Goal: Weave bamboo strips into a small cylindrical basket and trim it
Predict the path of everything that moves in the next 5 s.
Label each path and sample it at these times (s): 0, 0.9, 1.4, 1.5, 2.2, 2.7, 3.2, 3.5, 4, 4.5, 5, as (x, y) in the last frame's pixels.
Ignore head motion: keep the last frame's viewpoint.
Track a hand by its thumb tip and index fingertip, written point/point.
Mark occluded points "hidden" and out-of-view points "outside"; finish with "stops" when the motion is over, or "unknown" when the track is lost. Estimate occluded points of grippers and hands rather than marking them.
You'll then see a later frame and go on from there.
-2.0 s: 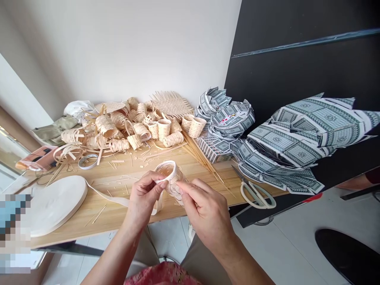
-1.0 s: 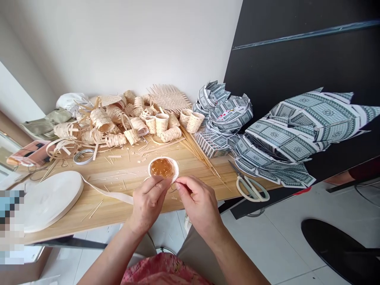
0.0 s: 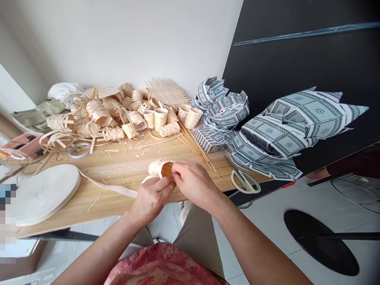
small cylindrical woven bamboo basket: (160, 169) (172, 185) (172, 186) (171, 190) (170, 192) (169, 192) (169, 193) (168, 193) stops
thin bamboo binding strip: (179, 172) (181, 169) (185, 167) (183, 169) (168, 173) (159, 176) (157, 177) (157, 177) (163, 178) (164, 179) (167, 176)
left hand: (171, 185)/(173, 187) (172, 180)/(171, 184) (171, 181)/(171, 185) (172, 182)/(171, 184) (166, 180)/(160, 175) (159, 179)/(153, 180) (159, 179)/(152, 177) (159, 180)/(152, 179) (164, 181)/(161, 182) (166, 180)/(165, 182) (161, 180)/(166, 184)
right hand: (177, 172)/(175, 179) (183, 160)/(181, 162) (191, 157)/(189, 162) (188, 160)/(184, 155) (173, 177)/(172, 182) (173, 178)/(173, 185) (173, 179)/(173, 185) (172, 179)/(173, 186) (172, 181)/(172, 188) stops

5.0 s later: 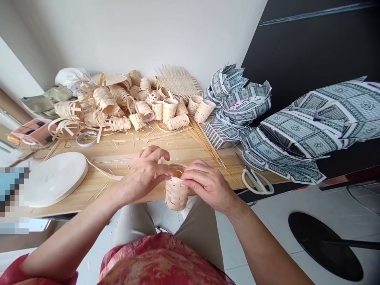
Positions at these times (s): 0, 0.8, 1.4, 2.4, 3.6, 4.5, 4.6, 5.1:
small cylindrical woven bamboo basket: (176, 191) (175, 186) (170, 171) (171, 168) (167, 162) (150, 162) stops
thin bamboo binding strip: (176, 170) (186, 175) hidden hidden hidden hidden hidden hidden
left hand: (170, 174)/(174, 178) (170, 177)/(181, 179) (166, 175)/(177, 176) (172, 176)/(177, 176) (167, 183)/(171, 183) (150, 184)/(156, 184) stops
right hand: (183, 178)/(182, 184) (190, 174)/(188, 174) (178, 172)/(177, 177) (174, 175)/(175, 177) (195, 171)/(190, 184) (170, 171)/(174, 183) (170, 172)/(174, 184) (169, 171)/(171, 182)

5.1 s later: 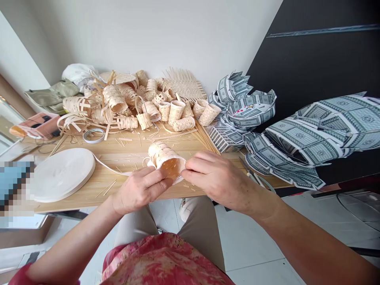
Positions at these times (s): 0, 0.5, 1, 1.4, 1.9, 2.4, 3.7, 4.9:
small cylindrical woven bamboo basket: (166, 162) (173, 170) (186, 185) (191, 184) (189, 185) (185, 162) (186, 151) (191, 156)
left hand: (167, 181)/(170, 182) (171, 182)/(175, 183) (187, 183)/(192, 188) (190, 180)/(192, 185) (191, 179)/(192, 184) (187, 163)/(188, 167) (187, 164)/(193, 161) (184, 159)/(182, 159)
right hand: (189, 170)/(187, 181) (184, 172)/(186, 183) (196, 172)/(194, 182) (196, 170)/(196, 183) (193, 173)/(194, 182) (200, 163)/(192, 170) (205, 161)/(203, 161) (203, 166)/(190, 167)

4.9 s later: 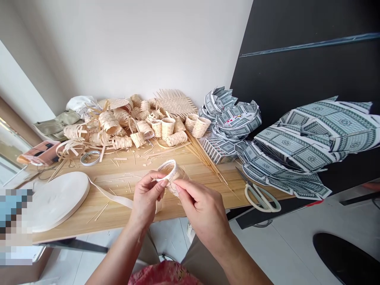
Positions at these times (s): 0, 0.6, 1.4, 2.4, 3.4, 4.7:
small cylindrical woven bamboo basket: (172, 176) (172, 175) (167, 175) (167, 173) (179, 186) (188, 207)
thin bamboo binding strip: (172, 181) (172, 181) (174, 183) (179, 190) (184, 177) (196, 179)
left hand: (166, 179)/(166, 178) (167, 180)/(167, 180) (168, 185)/(170, 183) (168, 187)/(175, 186) (181, 198)/(184, 200) (185, 196)/(185, 197)
right hand: (182, 186)/(171, 188) (185, 187)/(170, 185) (186, 190)/(169, 187) (183, 187)/(180, 197) (188, 175)/(186, 181) (204, 176)/(197, 184)

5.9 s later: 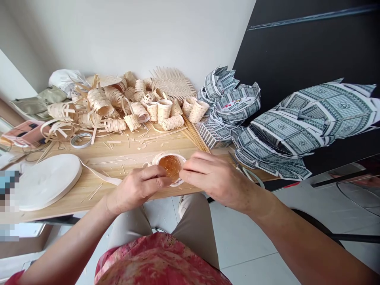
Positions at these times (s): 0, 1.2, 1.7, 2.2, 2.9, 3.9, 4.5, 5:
small cylindrical woven bamboo basket: (169, 168) (177, 182) (176, 179) (174, 186) (184, 177) (197, 171) (200, 172) (198, 166)
thin bamboo binding strip: hidden hidden hidden hidden (176, 159) (197, 166) (203, 171) (200, 164)
left hand: (162, 182)/(174, 185) (174, 183)/(179, 188) (175, 179)/(178, 181) (174, 177)/(173, 179) (180, 160)/(176, 163) (193, 163)/(186, 167) (192, 164)/(187, 168) (191, 163)/(187, 164)
right hand: (186, 173)/(184, 183) (181, 170)/(183, 180) (176, 172)/(177, 182) (173, 169)/(175, 178) (181, 161)/(176, 165) (205, 172)/(197, 172) (212, 168)/(212, 173) (215, 170)/(201, 168)

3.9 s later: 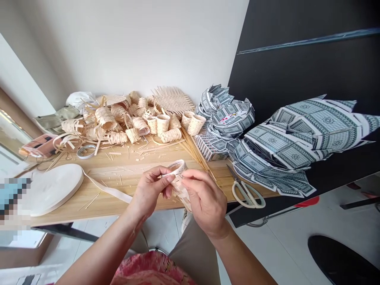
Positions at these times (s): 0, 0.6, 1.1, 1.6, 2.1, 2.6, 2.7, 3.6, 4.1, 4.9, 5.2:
small cylindrical woven bamboo basket: (180, 182) (185, 184) (182, 178) (181, 173) (182, 172) (179, 175) (178, 183) (169, 176) (168, 173) (165, 173) (163, 173)
thin bamboo binding strip: (179, 177) (185, 183) (184, 176) (180, 177) (180, 178) (180, 179) (181, 180) (167, 178) (167, 177) (164, 177) (162, 176)
left hand: (177, 175)/(173, 178) (176, 176)/(174, 179) (175, 174)/(173, 176) (173, 174)/(174, 173) (173, 175)/(173, 174) (172, 175)/(171, 175) (169, 174)/(168, 174) (162, 173)/(162, 175) (162, 173)/(162, 174) (159, 175)/(159, 176) (157, 175)/(157, 176)
right hand: (187, 184)/(178, 183) (194, 180)/(193, 185) (196, 182)/(185, 180) (189, 182)/(182, 188) (189, 183)/(183, 192) (190, 182)/(184, 186) (190, 179)/(184, 180) (175, 181)/(167, 183) (174, 181)/(168, 187) (170, 181)/(163, 183) (169, 182)/(160, 181)

